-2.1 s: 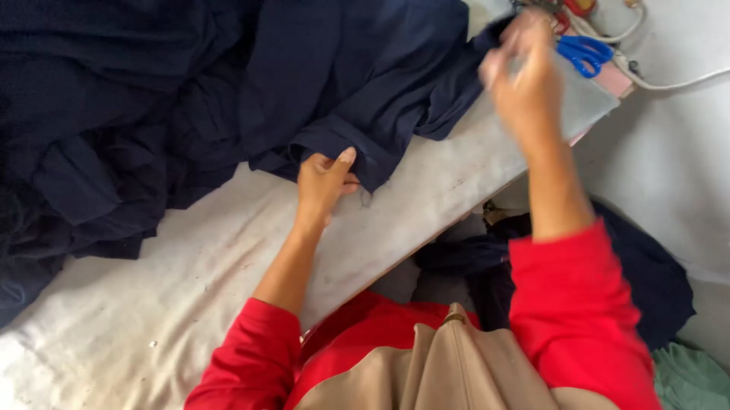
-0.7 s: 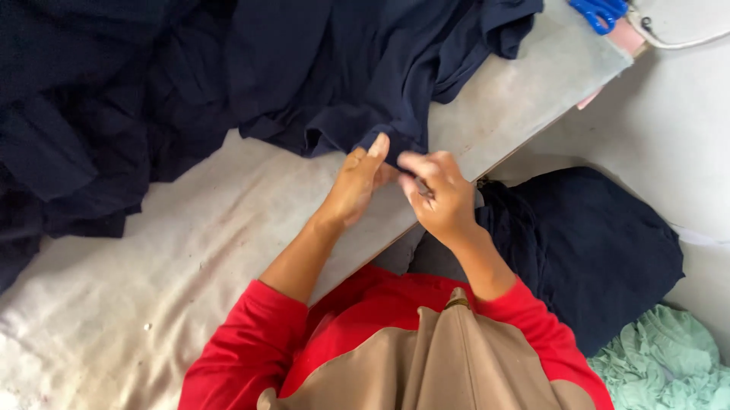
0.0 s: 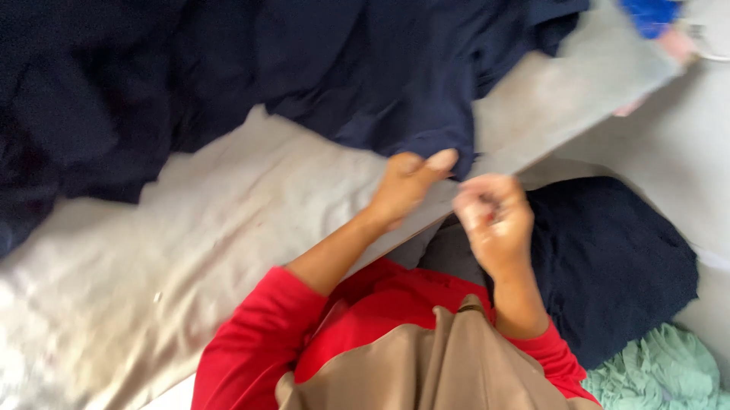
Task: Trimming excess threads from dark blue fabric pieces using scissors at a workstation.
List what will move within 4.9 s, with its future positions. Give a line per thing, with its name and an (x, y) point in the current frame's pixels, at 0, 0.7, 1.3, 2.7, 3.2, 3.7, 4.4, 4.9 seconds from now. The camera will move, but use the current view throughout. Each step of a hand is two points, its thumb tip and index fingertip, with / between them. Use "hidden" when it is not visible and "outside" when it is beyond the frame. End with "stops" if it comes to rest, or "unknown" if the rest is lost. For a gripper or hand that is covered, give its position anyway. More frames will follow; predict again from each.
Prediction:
navy blue garment: (382, 68) (376, 101) (389, 157) (417, 96) (397, 54) (396, 11) (395, 15) (392, 10)
small red and black thread snips: (490, 206) hidden hidden hidden (562, 287) (529, 247) (458, 160) (449, 149)
left hand: (449, 149)/(445, 172) (448, 162)/(449, 189) (426, 191)/(402, 207) (417, 104)/(394, 121) (424, 135)/(418, 153) (409, 130)/(403, 147) (407, 130)/(416, 125) (407, 120)/(417, 116)
right hand: (465, 195)/(465, 188) (478, 164)/(474, 173) (424, 306)/(413, 298) (482, 277)/(467, 277) (548, 282)/(540, 271) (437, 192)/(431, 197) (455, 165)/(463, 153) (439, 153)/(449, 144)

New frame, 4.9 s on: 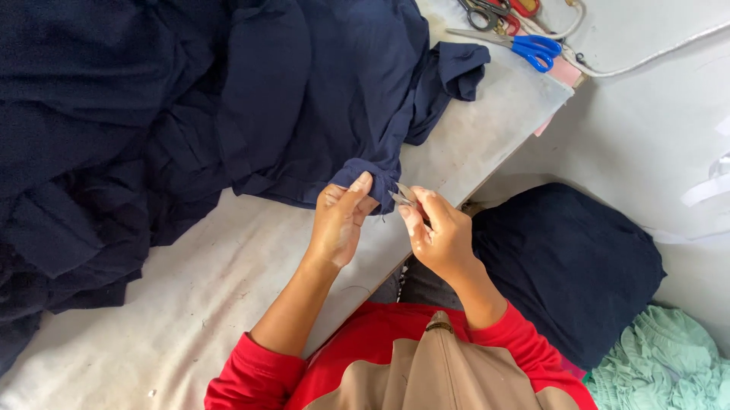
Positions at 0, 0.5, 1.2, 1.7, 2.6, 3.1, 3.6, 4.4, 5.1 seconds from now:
navy blue garment: (336, 97) (326, 74) (338, 60) (332, 53) (322, 39) (323, 47) (332, 59) (327, 53) (326, 49)
small red and black thread snips: (409, 200) (374, 136) (377, 121) (382, 127) (389, 125) (379, 201) (399, 134) (393, 131) (386, 201)
left hand: (369, 181)/(377, 175) (333, 117)/(337, 127) (346, 138)/(351, 132) (353, 126)/(360, 123) (360, 98)/(361, 123) (338, 107)/(350, 108) (351, 130)/(358, 122) (362, 123)/(370, 126) (346, 115)/(357, 124)
right hand: (402, 206)/(409, 196) (375, 140)/(376, 132) (375, 122)/(374, 120) (382, 129)/(383, 127) (388, 127)/(387, 127) (353, 228)/(359, 203) (390, 133)/(398, 136) (382, 129)/(391, 133) (363, 223)/(364, 212)

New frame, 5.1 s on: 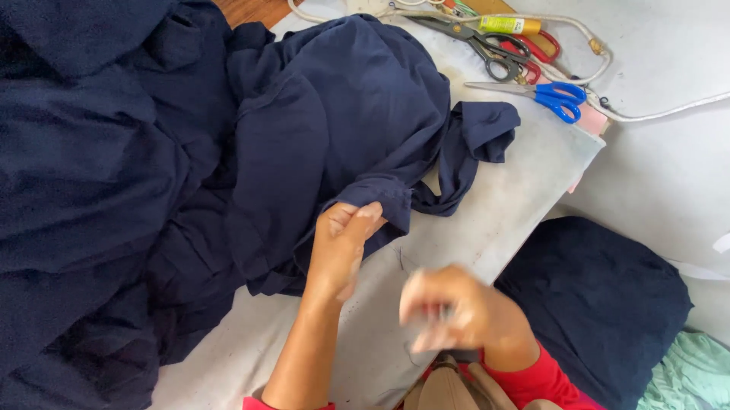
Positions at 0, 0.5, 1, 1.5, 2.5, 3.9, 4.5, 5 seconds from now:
small red and black thread snips: (433, 312) (427, 204) (441, 221) (447, 193) (468, 245) (446, 319) (439, 242) (456, 239)
left hand: (376, 205)/(388, 214) (389, 212)/(399, 208) (397, 224)/(385, 244) (390, 216)/(399, 208) (390, 208)/(400, 197) (393, 212)/(407, 211) (397, 217)/(407, 207) (377, 204)/(394, 200)
right hand: (413, 346)/(407, 322) (426, 208)/(420, 214) (426, 215)/(423, 206) (424, 195)/(411, 190) (431, 240)/(431, 261) (413, 315)/(428, 320) (424, 239)/(430, 243) (432, 230)/(425, 230)

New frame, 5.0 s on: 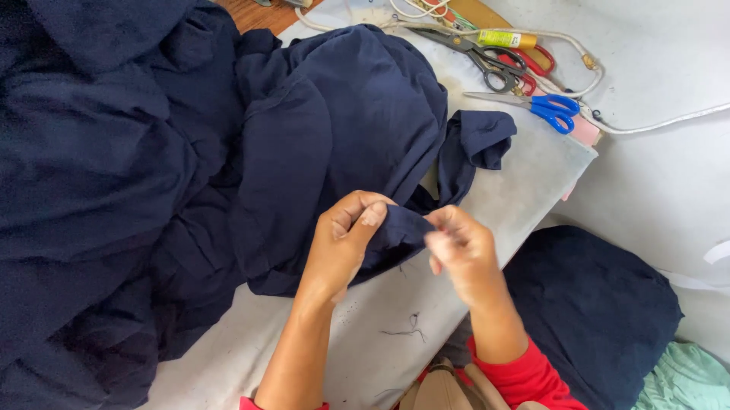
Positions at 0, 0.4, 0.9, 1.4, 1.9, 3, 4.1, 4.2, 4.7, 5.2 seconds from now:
navy blue garment: (346, 145) (347, 145) (347, 145) (344, 147) (349, 146) (352, 148) (381, 135) (381, 128) (392, 144) (379, 142)
small red and black thread snips: (456, 240) (468, 239) (472, 258) (472, 265) hidden hidden hidden hidden (564, 152) (393, 186)
left hand: (381, 204)/(396, 201) (385, 208)/(399, 208) (388, 206)/(401, 203) (393, 222)/(410, 206) (390, 212)/(407, 186) (402, 225)/(420, 195) (397, 221)/(406, 204) (371, 212)/(382, 198) (266, 206)/(278, 186) (274, 229)/(262, 199)
right hand: (432, 232)/(425, 232) (443, 231)/(437, 224) (437, 250)/(429, 238) (427, 265)/(433, 249) (649, 359)/(661, 375) (429, 260)/(429, 253) (424, 213)/(412, 203) (447, 190)/(437, 181) (540, 156)/(543, 143) (382, 185)/(381, 168)

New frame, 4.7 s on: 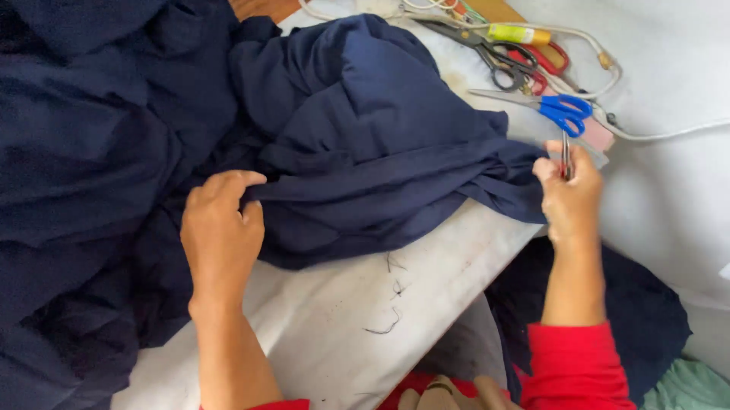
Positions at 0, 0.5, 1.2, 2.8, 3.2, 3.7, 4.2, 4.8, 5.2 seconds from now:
navy blue garment: (382, 142) (367, 140) (367, 141) hidden (395, 117) (409, 108) (388, 107) (379, 108) (379, 116)
small red and black thread snips: (566, 159) (385, 185) hidden (567, 172) (501, 111) stops
blue-handled scissors: (541, 104) (541, 104) (541, 104) (541, 104) (541, 104) (535, 105) (555, 119) (629, 139) (528, 250)
left hand: (247, 200)/(259, 181) (254, 224)/(244, 193) (284, 233)/(281, 192) unknown
right hand: (540, 162)/(544, 149) (371, 184)/(370, 167) (383, 350)/(380, 353) (549, 181)/(538, 175) (532, 100)/(542, 63) (577, 117)/(562, 95) (585, 141)/(581, 143) (665, 165)/(659, 174) (565, 273)/(550, 267)

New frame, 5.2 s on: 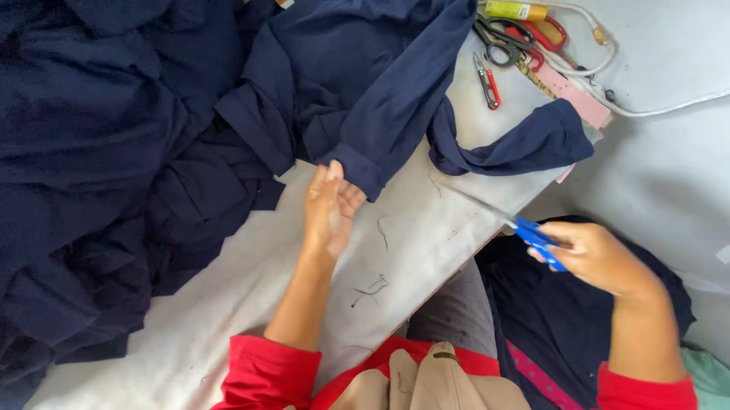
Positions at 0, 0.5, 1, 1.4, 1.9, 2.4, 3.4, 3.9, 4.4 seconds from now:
navy blue garment: (359, 85) (356, 67) (354, 73) stops
blue-handled scissors: (516, 224) (469, 213) (454, 205) (457, 204) (457, 208) (462, 210) (461, 208) (455, 202) (453, 198)
left hand: (336, 160)/(340, 160) (327, 153)/(343, 151) (346, 163)/(357, 152) (377, 192)/(364, 153) (379, 193)/(370, 156) (381, 195)/(375, 161) (387, 190)/(376, 159) (385, 194)/(374, 160) (392, 194)/(376, 154)
right hand: (549, 245)/(534, 239) (463, 266)/(494, 245) (458, 243)/(484, 225) (464, 237)/(479, 224) (468, 241)/(482, 231) (480, 239)/(487, 235) (478, 236)/(487, 230) (468, 232)/(478, 222) (472, 230)/(481, 221)

